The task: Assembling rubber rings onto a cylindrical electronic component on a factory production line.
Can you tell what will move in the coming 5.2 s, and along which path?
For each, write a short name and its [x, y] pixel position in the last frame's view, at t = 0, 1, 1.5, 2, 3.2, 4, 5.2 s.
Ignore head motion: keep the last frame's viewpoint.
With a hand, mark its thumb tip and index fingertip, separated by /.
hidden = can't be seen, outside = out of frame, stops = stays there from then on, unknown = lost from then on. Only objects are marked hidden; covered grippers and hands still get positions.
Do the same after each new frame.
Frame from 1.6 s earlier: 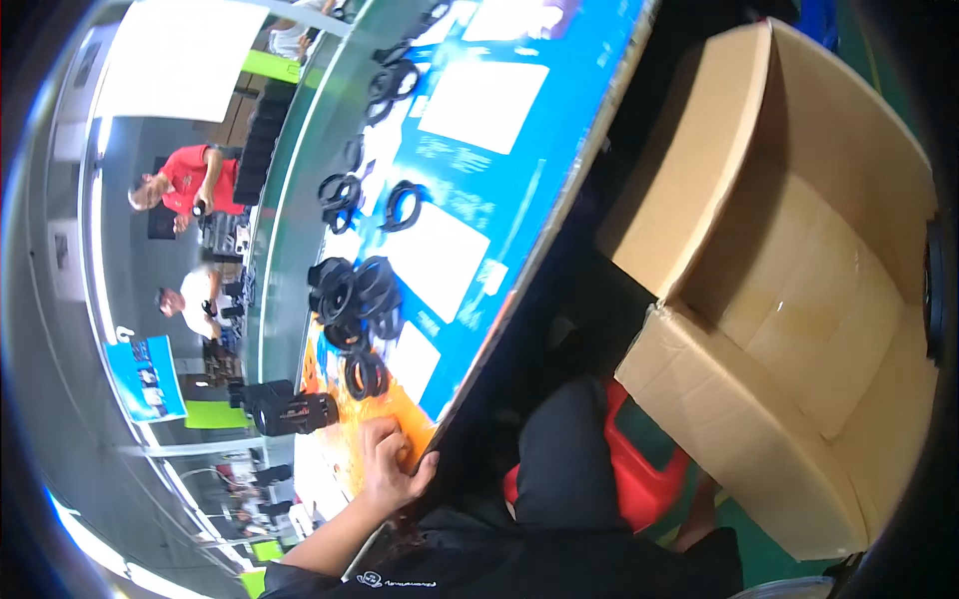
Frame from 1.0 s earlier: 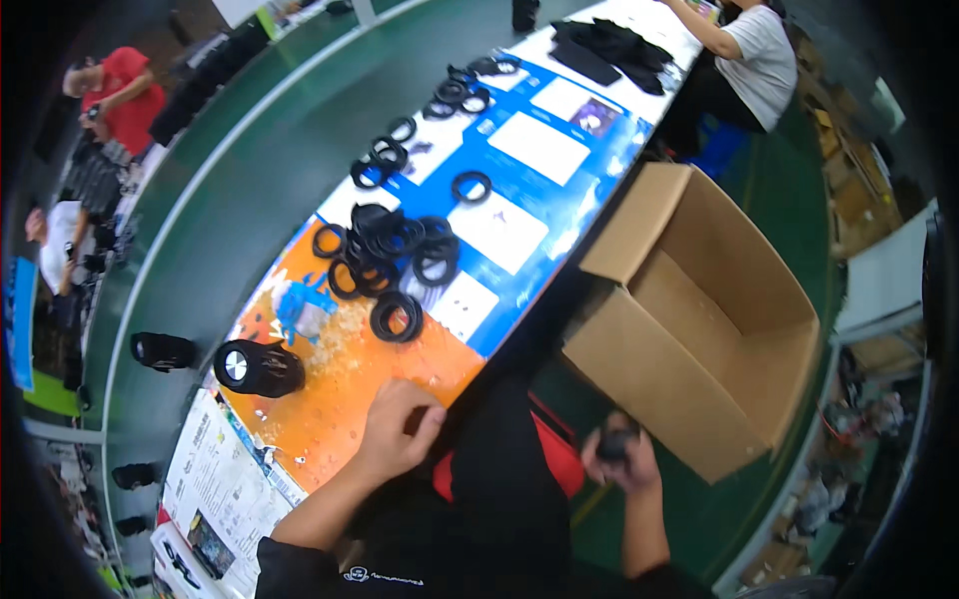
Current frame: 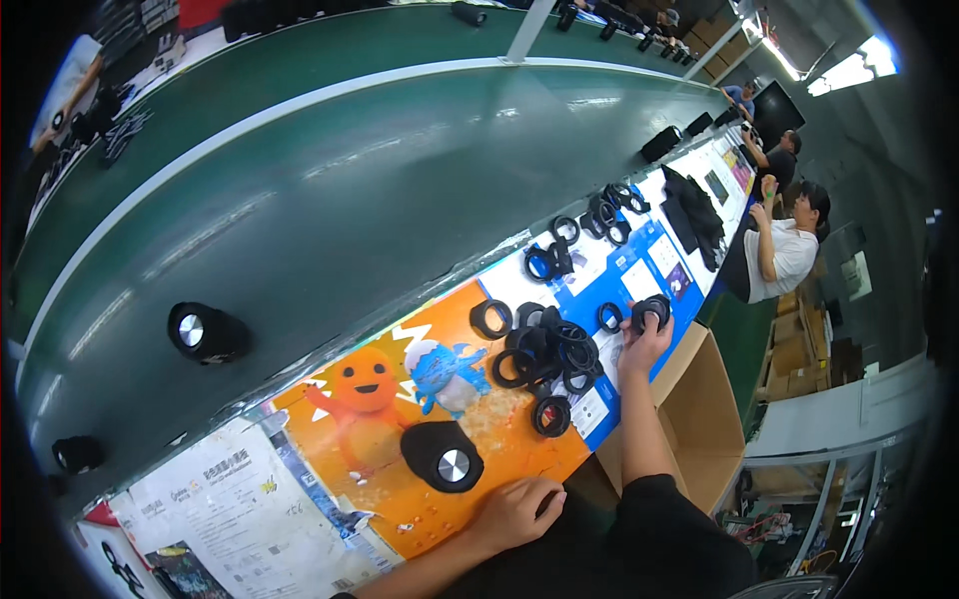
black cylindrical speaker: [442, 457] [442, 457] [442, 457] [442, 457] [392, 418] [364, 438] [390, 427]
stack of black rubber rings: [650, 314] [610, 308] stops
left hand: [561, 494]/[555, 490] [510, 497]/[564, 473] [607, 503]/[602, 491] [591, 532]/[583, 518] [427, 434]/[384, 384] [362, 464]/[332, 406] [409, 461]/[377, 402]
right hand: [650, 309]/[652, 303] [552, 560]/[546, 560] [580, 466]/[582, 443] [582, 444]/[570, 452] [532, 473]/[511, 458] [417, 467]/[404, 404] [426, 472]/[405, 402]

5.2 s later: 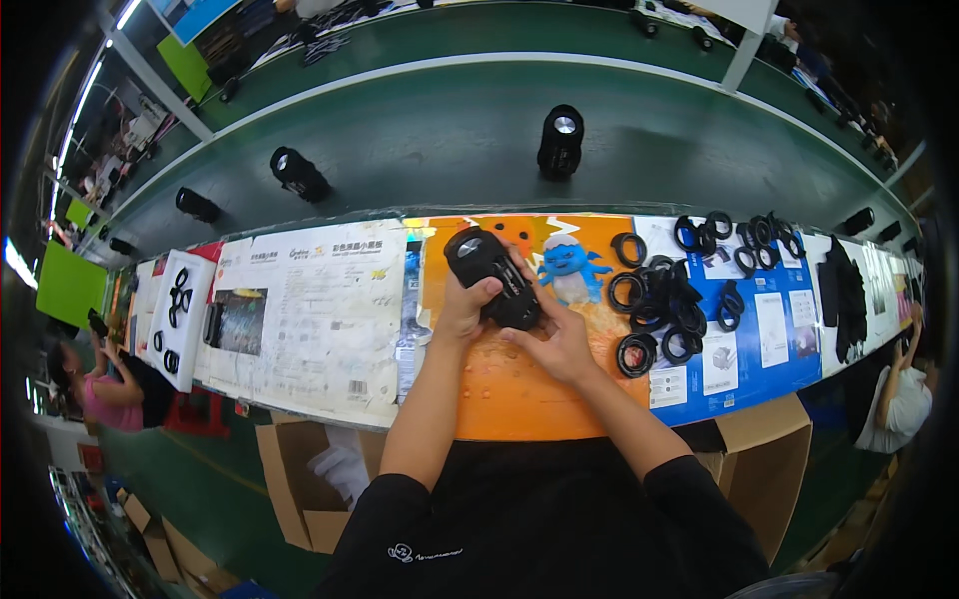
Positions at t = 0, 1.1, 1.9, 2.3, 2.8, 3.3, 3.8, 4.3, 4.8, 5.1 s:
black cylindrical speaker: [493, 279] [491, 283] [504, 287] [503, 289] [498, 289] [512, 294] [531, 287] [550, 154] [566, 137] [583, 143]
black cylindrical speaker: [560, 142] [560, 142] [560, 142] [560, 142] [560, 142] [560, 142] [560, 142] [690, 150] [781, 194] [680, 279]
black rubber ring: [628, 249] [553, 241] [507, 253] [507, 255] [507, 251] hidden hidden hidden hidden hidden
left hand: [491, 285]/[495, 244] [495, 273]/[505, 241] [527, 286]/[516, 246] [528, 284]/[519, 245] [530, 281]/[519, 242] [546, 296]/[526, 259] [546, 319]/[517, 254] [521, 182]/[504, 137] [542, 143]/[543, 106] [548, 256]/[562, 227]
right hand: [496, 335]/[516, 273] [562, 250]/[559, 241] [535, 257]/[534, 249] [535, 267]/[525, 250] [547, 268]/[496, 255] [479, 242]/[494, 253] [500, 238]/[505, 244] [635, 140]/[652, 111] [655, 174]/[688, 135] [574, 261]/[599, 210]

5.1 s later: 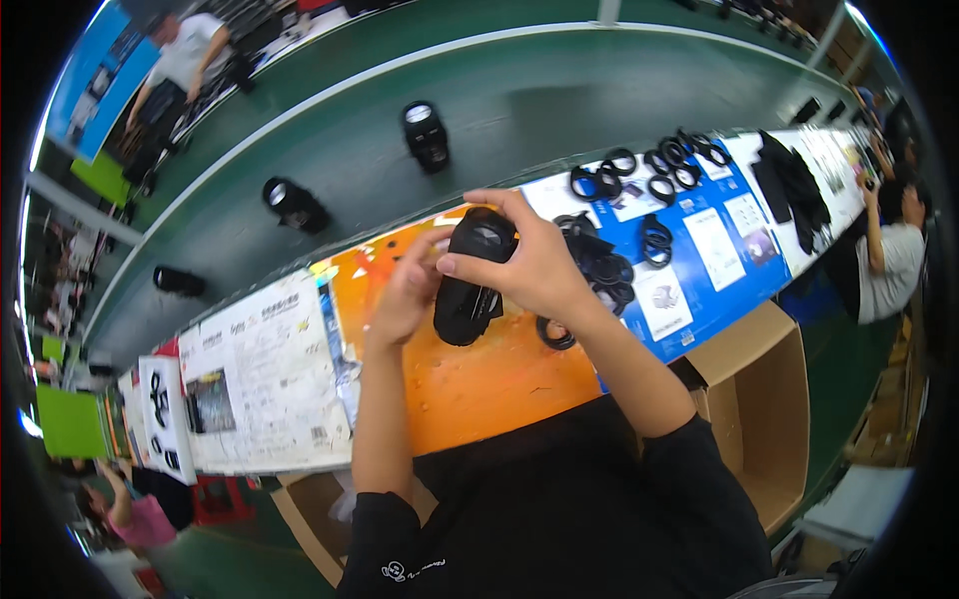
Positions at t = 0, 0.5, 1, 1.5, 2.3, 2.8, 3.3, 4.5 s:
black cylindrical speaker: [474, 277] [338, 322] [313, 331] [336, 326] [342, 319] [347, 321] [364, 315] [327, 340]
black rubber ring: [530, 269] [530, 269] [530, 269] [530, 269] [530, 269] [530, 269] [530, 269] [482, 319]
left hand: [431, 262]/[456, 223] [362, 283]/[391, 248] [379, 296]/[379, 252] [411, 297]/[410, 260] [402, 297]/[404, 260] [412, 302]/[412, 262] [390, 285]/[404, 262] [413, 277]/[419, 259]
right hand: [454, 261]/[479, 197] [422, 343]/[427, 286] [423, 351]/[433, 281] [428, 351]/[431, 297] [429, 347]/[435, 286] [429, 350]/[439, 283] [432, 340]/[438, 282] [509, 326]/[497, 316]

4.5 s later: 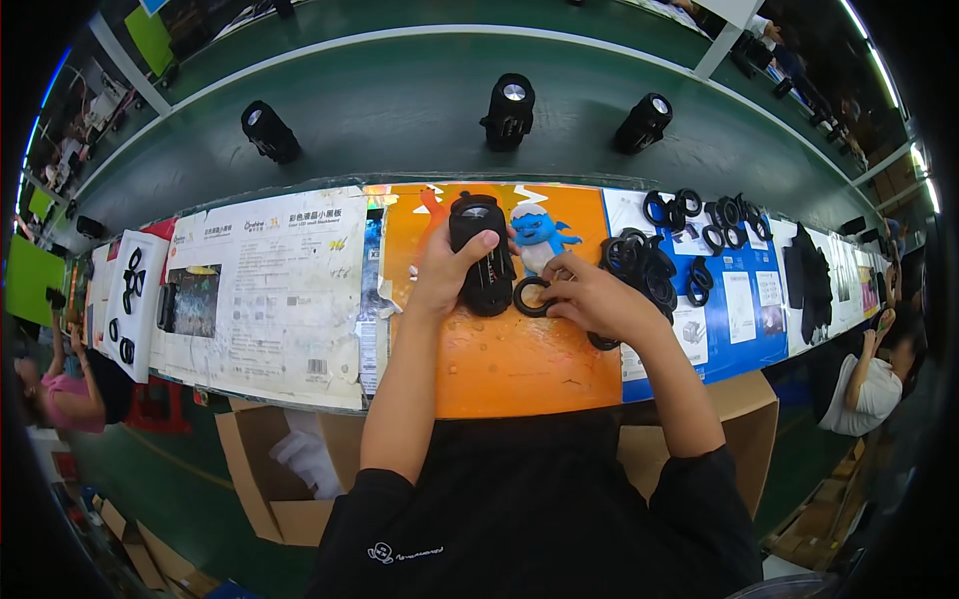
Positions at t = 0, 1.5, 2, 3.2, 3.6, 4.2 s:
black cylindrical speaker: [481, 255] [494, 260] [497, 263] [527, 270] [525, 139] [555, 119]
black cylindrical speaker: [508, 112] [508, 112] [508, 112] [508, 112] [508, 112] [662, 145]
black rubber ring: [532, 297] [514, 227] [514, 240] hidden hidden hidden
left hand: [495, 231]/[495, 216] [529, 264]/[519, 220] [545, 269]/[526, 231] [522, 277]/[492, 234] [508, 167]/[476, 141] [530, 137]/[509, 95]
right hand: [556, 311]/[547, 297] [543, 249]/[499, 230] [533, 229]/[491, 212] [560, 167]/[555, 161] [603, 124]/[635, 100] [608, 140]/[630, 127]

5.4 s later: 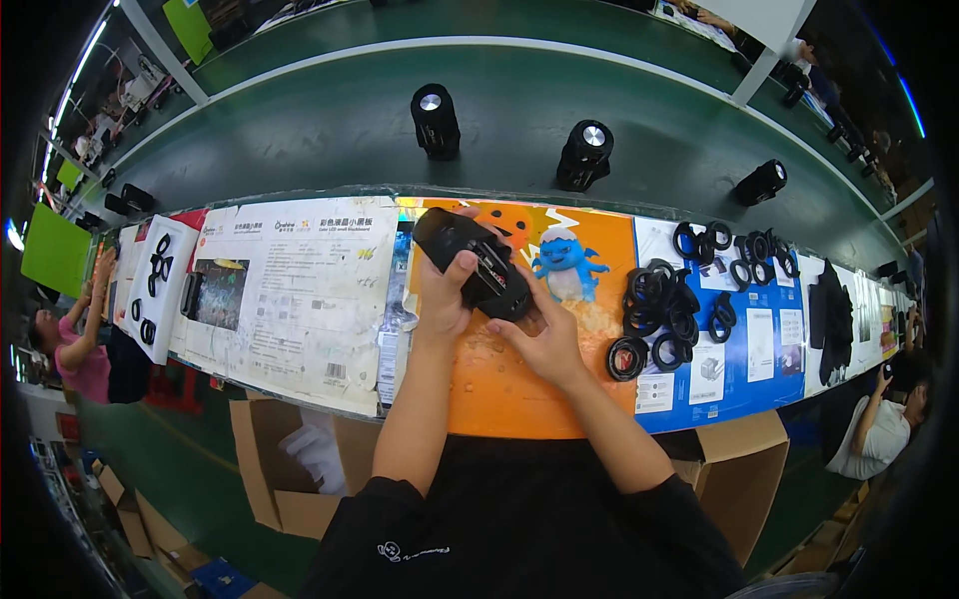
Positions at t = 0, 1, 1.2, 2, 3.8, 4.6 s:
black cylindrical speaker: [474, 265] [488, 271] [494, 268] [491, 271] [486, 271] [506, 287]
black rubber ring: hidden hidden hidden hidden [541, 304] [520, 244]
left hand: [471, 256]/[476, 212] [496, 275]/[500, 235] [500, 268]/[502, 234] [470, 243]/[490, 231] [488, 233]/[495, 227] [538, 283]/[525, 240]
right hand: [489, 329]/[513, 264] [496, 330]/[525, 267] [497, 327]/[525, 265] [510, 325]/[528, 272] [546, 318]/[549, 306] [537, 234]/[536, 236]

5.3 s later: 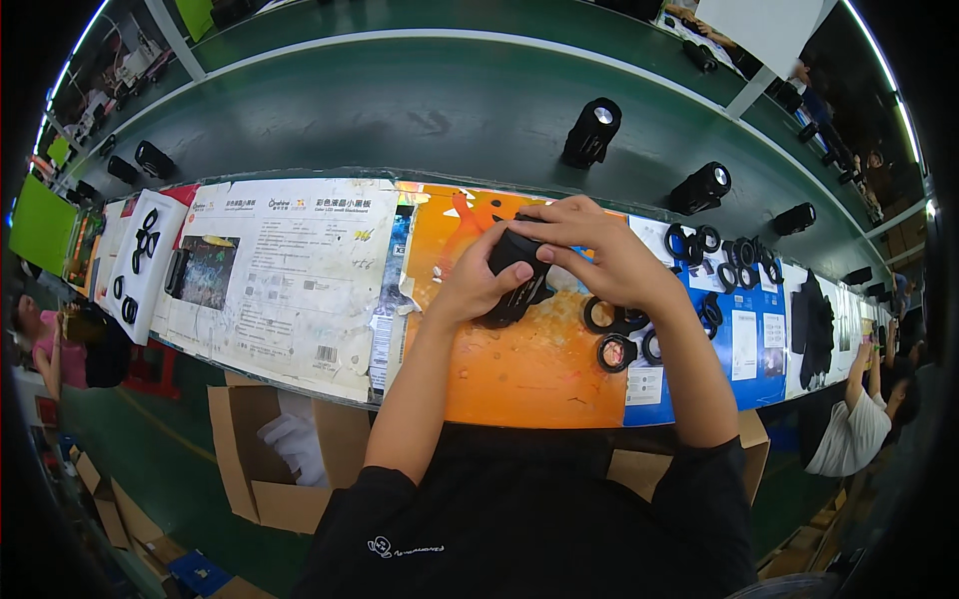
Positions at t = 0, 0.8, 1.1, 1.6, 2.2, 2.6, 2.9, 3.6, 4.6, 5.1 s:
black cylindrical speaker: [514, 276] [533, 280] [568, 288] [570, 282] [558, 314] [551, 187] [539, 135] [571, 128] stops
black cylindrical speaker: [592, 133] [592, 133] [592, 133] [592, 133] [592, 133] [683, 155] [692, 157] [639, 235] [495, 207] [509, 211]
left hand: [539, 269]/[528, 230] [546, 275]/[537, 233] [556, 303]/[543, 256] [565, 322]/[553, 281] [527, 340]/[514, 281] [508, 212]/[502, 161] [509, 150]/[530, 113] [534, 228]/[544, 205] [468, 198]/[469, 181] [477, 221]/[494, 187]
right hand: [545, 259]/[519, 224] [558, 270]/[516, 237] [516, 222]/[506, 217] [511, 242]/[514, 261] [585, 209]/[576, 202] [635, 151]/[674, 118] [645, 148]/[683, 122] [547, 237]/[588, 180] [489, 294]/[523, 239] [493, 296]/[530, 239]

